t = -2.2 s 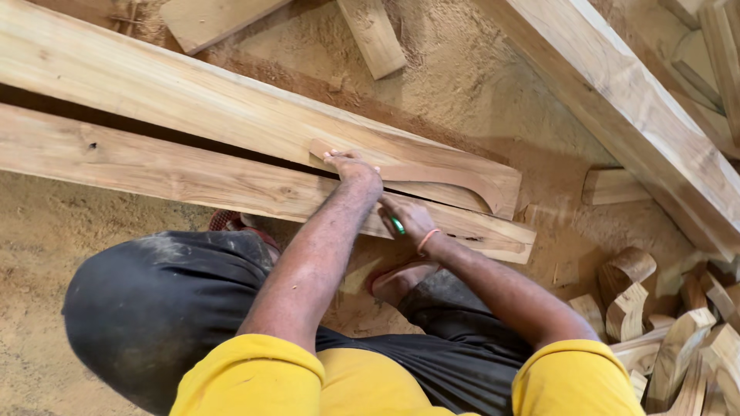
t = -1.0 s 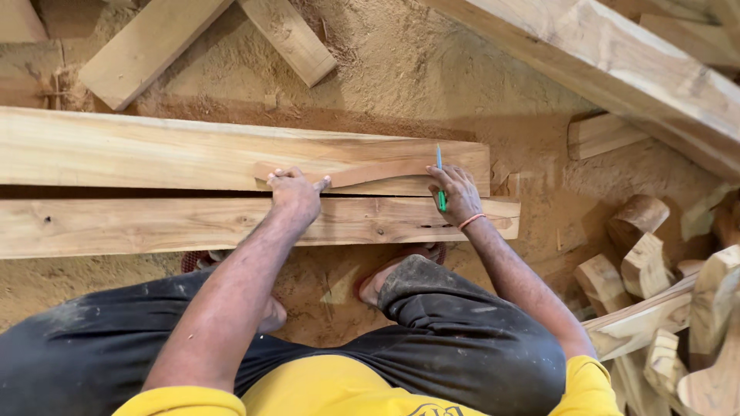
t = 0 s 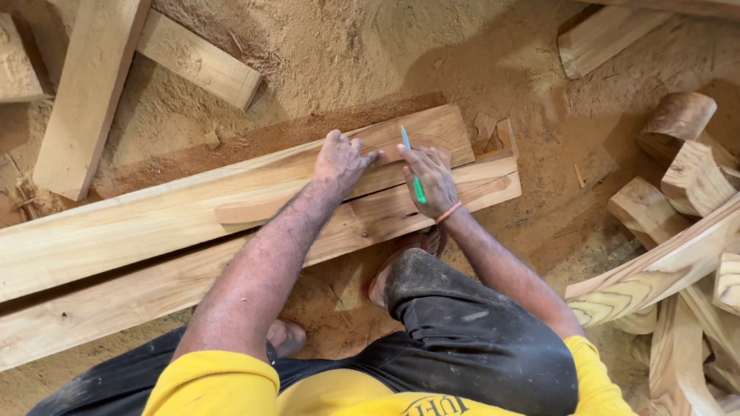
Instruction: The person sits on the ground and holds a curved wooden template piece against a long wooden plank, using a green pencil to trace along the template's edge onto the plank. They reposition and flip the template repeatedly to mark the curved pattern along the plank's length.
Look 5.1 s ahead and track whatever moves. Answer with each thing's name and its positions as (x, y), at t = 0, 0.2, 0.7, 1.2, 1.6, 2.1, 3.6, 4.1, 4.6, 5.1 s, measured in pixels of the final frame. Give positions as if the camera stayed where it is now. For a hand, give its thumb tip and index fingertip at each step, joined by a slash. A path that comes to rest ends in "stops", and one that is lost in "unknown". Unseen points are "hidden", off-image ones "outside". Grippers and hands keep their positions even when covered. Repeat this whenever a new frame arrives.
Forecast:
curved wooden template: (338, 177) (337, 175) (338, 177) (339, 173) (336, 176) (332, 175) (342, 180) (345, 179) (359, 176) (361, 177)
green pencil: (413, 164) (401, 201) (387, 195) (464, 179) (462, 186) (477, 184) (448, 121) (417, 119) (347, 139) (239, 177)
left hand: (355, 170)/(382, 151) (353, 169)/(381, 151) (359, 170)/(382, 152) (359, 164)/(386, 148) (354, 165)/(384, 150) (349, 163)/(381, 149) (361, 166)/(395, 146) (381, 172)/(399, 141) (389, 172)/(384, 159) (391, 177)/(393, 159)
right hand: (407, 171)/(401, 149) (391, 199)/(381, 188) (370, 193)/(367, 186) (455, 172)/(454, 166) (452, 179)/(452, 172) (470, 177)/(470, 169) (432, 123)/(445, 138) (402, 121)/(408, 127) (346, 154)/(367, 149) (239, 198)/(265, 186)

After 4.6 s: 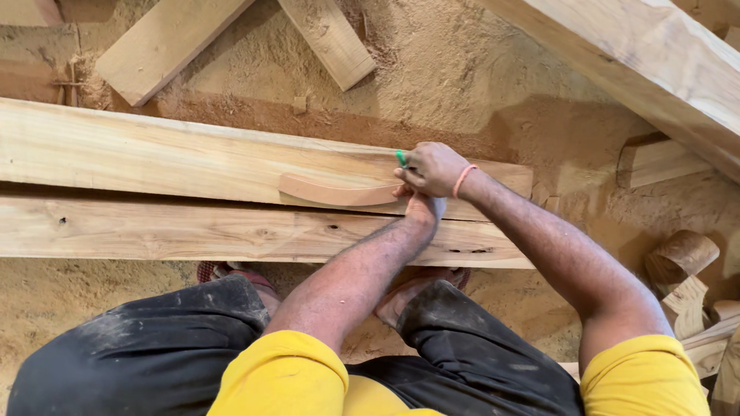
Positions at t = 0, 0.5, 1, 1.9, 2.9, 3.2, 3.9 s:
curved wooden template: (387, 193) (389, 194) (389, 195) (412, 206) (166, 150) (51, 221) (109, 154)
green pencil: (401, 159) (291, 155) (304, 159) (529, 279) (661, 290) (297, 294) (447, 185)
left hand: (418, 201)/(417, 186) (419, 206)/(426, 190) (417, 206)/(431, 186) (391, 210)/(393, 203) (154, 193)/(154, 144) (75, 212)/(52, 161) (119, 157)/(118, 140)
right hand: (396, 173)/(415, 175) (283, 176)/(310, 174) (282, 174)/(281, 170) (525, 270)/(519, 264) (664, 285)/(649, 249) (314, 319)/(295, 315) (424, 198)/(436, 189)

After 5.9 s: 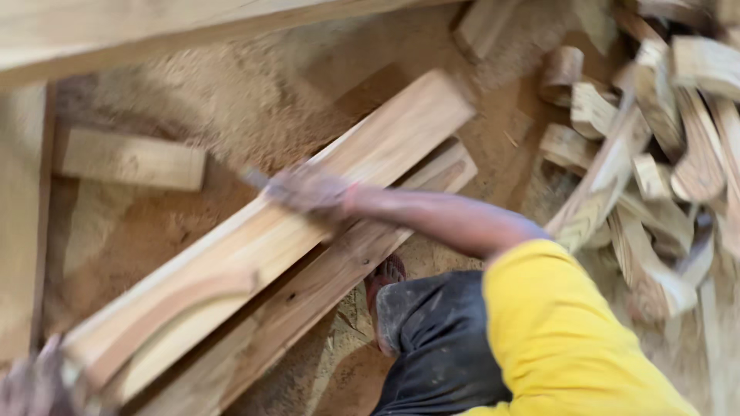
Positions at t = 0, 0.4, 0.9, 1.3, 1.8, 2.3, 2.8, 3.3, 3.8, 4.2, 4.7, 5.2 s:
curved wooden template: (121, 347) (272, 233) (265, 218) (262, 218) (256, 229) (256, 228) (260, 218) (264, 212) (258, 225) (264, 214) (266, 203) (266, 205)
green pencil: (272, 187) (405, 97) (382, 142) (379, 132) (375, 145) (376, 144) (376, 138) (377, 134) (375, 147) (376, 144) (373, 134) (377, 137)
long wide wooden plank: (237, 254) (267, 232) (227, 258) stops
left hand: (129, 379)/(72, 327) (269, 276)/(232, 211) (242, 297)/(162, 272) (189, 302)/(158, 291) (183, 313)/(157, 302) (180, 316)/(146, 307) (194, 301)/(164, 296) (201, 291)/(169, 287) (197, 302)/(168, 297) (196, 292)/(175, 291) (214, 266)/(177, 274) (241, 260)/(183, 266)
right hand: (317, 227)/(261, 187) (417, 157)/(392, 91) (374, 170)/(371, 149) (364, 158)/(363, 143) (360, 170)/(361, 153) (362, 171)/(361, 153) (366, 163)/(365, 147) (367, 160)/(367, 147) (366, 165)/(366, 152) (366, 155)/(364, 149) (365, 150)/(363, 143) (361, 155)/(362, 145)

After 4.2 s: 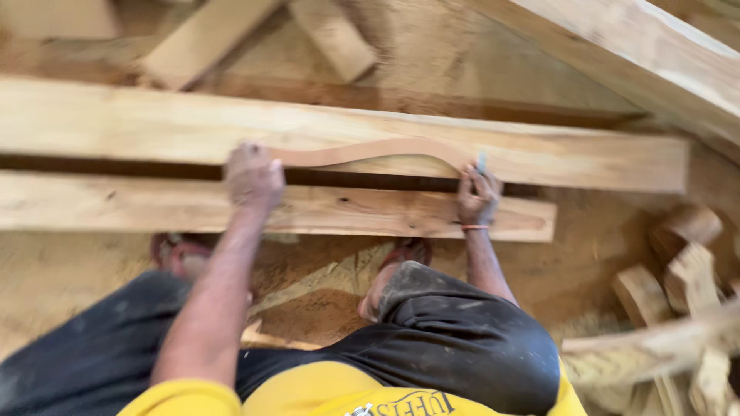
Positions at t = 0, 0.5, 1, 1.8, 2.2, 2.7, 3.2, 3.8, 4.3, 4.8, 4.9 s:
green pencil: (481, 169) (484, 161) (487, 163) (482, 170) (500, 131) (277, 85) (235, 105) (279, 98) (290, 113) (387, 116) (402, 111)
left hand: (273, 163)/(263, 150) (299, 157)/(273, 141) (317, 169)/(281, 139) (314, 165)/(257, 150) (331, 153)/(291, 146) (340, 152)/(305, 156) (331, 149)/(301, 133) (343, 149)/(295, 139) (340, 154)/(292, 134) (337, 152)/(299, 155) (337, 150)/(299, 153)
right hand: (465, 171)/(468, 166) (467, 168)/(471, 162) (462, 168)/(470, 161) (466, 173)/(468, 164) (471, 144)/(490, 116) (259, 92)/(258, 98) (229, 128)/(240, 125) (254, 100)/(253, 106) (270, 123)/(269, 121) (371, 128)/(371, 130) (384, 132)/(382, 133)

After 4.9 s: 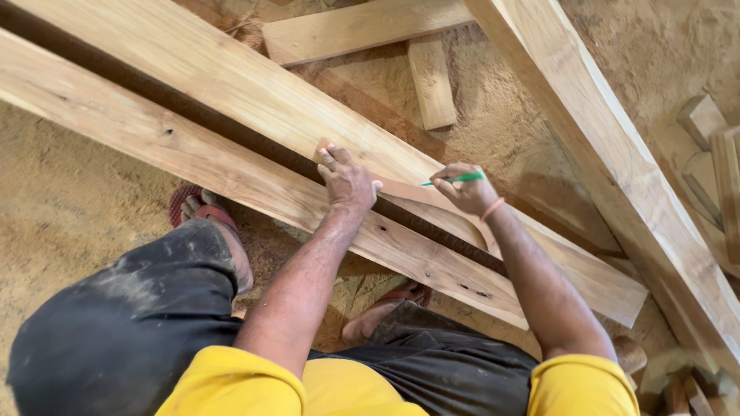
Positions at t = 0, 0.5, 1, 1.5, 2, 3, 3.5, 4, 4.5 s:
curved wooden template: (414, 193) (412, 187) (414, 190) (414, 193) (411, 194) (384, 197) (379, 196) (371, 200) (407, 204)
green pencil: (453, 178) (330, 174) (327, 177) (385, 224) (474, 236) (452, 235) (473, 253) (470, 249) (485, 243)
left hand: (380, 183)/(344, 170) (363, 167)/(353, 138) (358, 175)/(349, 139) (364, 169)/(351, 135) (361, 173)/(347, 138) (431, 206)/(430, 207) (429, 213)/(449, 218) (429, 210)/(445, 213) (422, 192)/(430, 190)
right hand: (430, 188)/(427, 187) (323, 193)/(322, 193) (323, 154)/(320, 148) (375, 219)/(374, 208) (457, 229)/(454, 216) (443, 235)/(450, 223) (464, 249)/(466, 236) (463, 240)/(470, 231) (475, 237)/(479, 232)

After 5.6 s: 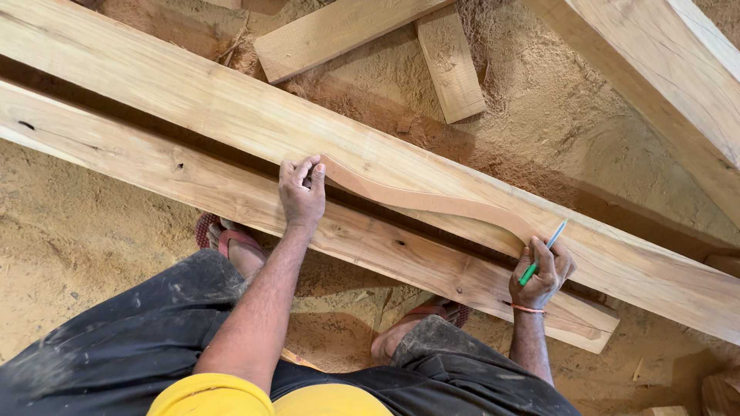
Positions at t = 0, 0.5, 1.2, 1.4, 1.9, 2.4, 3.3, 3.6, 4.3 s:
curved wooden template: (422, 201) (426, 207) (417, 212) (416, 214) (416, 214) (420, 215) (421, 206) (419, 200) (437, 184)
green pencil: (542, 253) (541, 258) (541, 265) (541, 268) (540, 269) (542, 268) (447, 215) (461, 206) (472, 187)
left hand: (324, 165)/(318, 159) (318, 170)/(312, 164) (308, 176)/(304, 172) (310, 176)/(304, 172) (309, 176)/(303, 173) (308, 177)/(304, 173) (324, 174)/(318, 169) (334, 166)/(327, 159) (395, 189)/(400, 190)
right hand: (527, 245)/(532, 240) (525, 252)/(531, 246) (523, 257)/(532, 254) (523, 259)/(532, 256) (523, 261)/(530, 258) (522, 260)/(532, 257) (434, 212)/(435, 209) (442, 205)/(450, 201) (449, 186)/(466, 181)

